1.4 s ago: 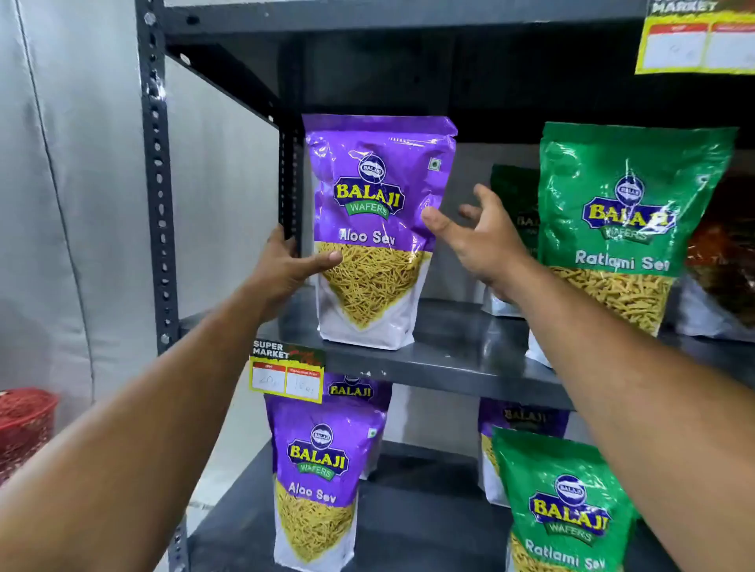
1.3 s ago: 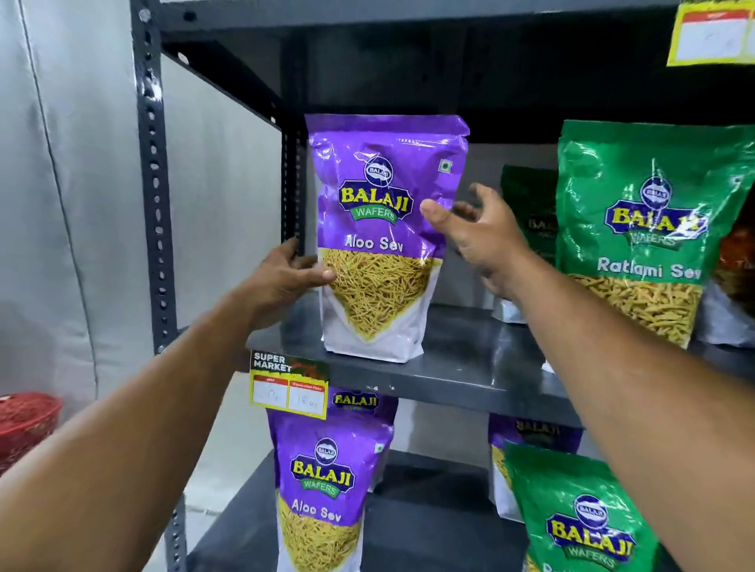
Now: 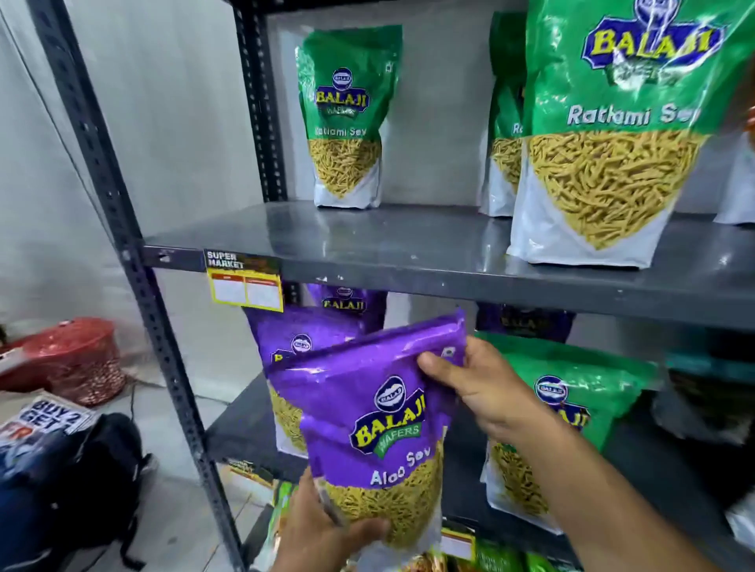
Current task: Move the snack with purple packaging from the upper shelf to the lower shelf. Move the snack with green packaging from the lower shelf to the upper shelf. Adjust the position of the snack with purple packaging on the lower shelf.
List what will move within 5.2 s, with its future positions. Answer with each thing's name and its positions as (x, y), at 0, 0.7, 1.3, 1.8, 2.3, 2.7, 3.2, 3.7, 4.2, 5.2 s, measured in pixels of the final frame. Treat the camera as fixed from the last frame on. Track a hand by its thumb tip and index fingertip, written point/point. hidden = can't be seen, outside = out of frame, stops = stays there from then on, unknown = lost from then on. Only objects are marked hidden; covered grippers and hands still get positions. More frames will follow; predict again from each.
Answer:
purple Balaji Aloo Sev pouch: (380, 442) (399, 411) (397, 416) (397, 416) (397, 416) (397, 416) (397, 416) (397, 416) (406, 413) (525, 430)
green Balaji Ratlami Sev pouch: (554, 427) (554, 427) (542, 427) (562, 450) (552, 383) (405, 72) (390, 111) (385, 135) stops
left hand: (392, 558)/(367, 459) (421, 512)/(366, 438) (507, 514)/(490, 454) (530, 565)/(523, 504) outside/(466, 464) (366, 261)/(351, 201) (362, 245)/(358, 206) (332, 457)/(296, 386) (387, 492)/(377, 451) (482, 487)/(496, 463)
right hand: (415, 361)/(413, 353) (467, 414)/(467, 398) (577, 420)/(575, 410) (602, 437)/(591, 428) (638, 364)/(605, 367) (470, 43)/(446, 54) (429, 76)/(432, 93) (437, 394)/(440, 343) (440, 377)/(426, 384) (584, 435)/(566, 433)

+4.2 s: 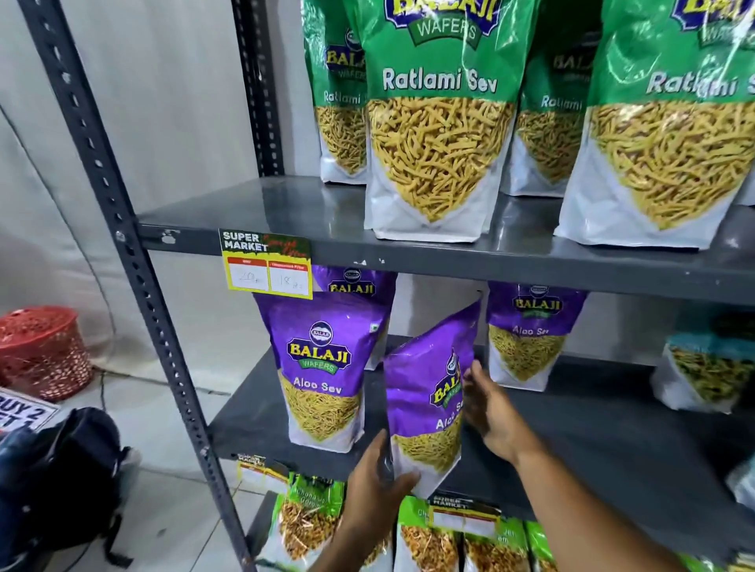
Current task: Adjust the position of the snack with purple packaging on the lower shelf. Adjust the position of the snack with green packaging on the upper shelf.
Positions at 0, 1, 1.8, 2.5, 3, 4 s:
purple Balaji Aloo Sev pouch: (429, 399) (541, 410) (534, 401) (534, 410) stops
green Balaji Ratlami Sev pouch: (439, 85) (439, 85) (439, 85) (439, 85) (439, 85) (301, 36)
left hand: (417, 480)/(401, 439) (509, 468)/(521, 444) (501, 458)/(521, 436) (504, 449)/(492, 407) (357, 219)/(332, 171) (176, 60)/(306, 123)
right hand: (470, 362)/(451, 369) (614, 414)/(592, 413) (618, 404)/(589, 406) (642, 447)/(649, 438) (606, 235)/(603, 191) (384, 90)/(340, 114)

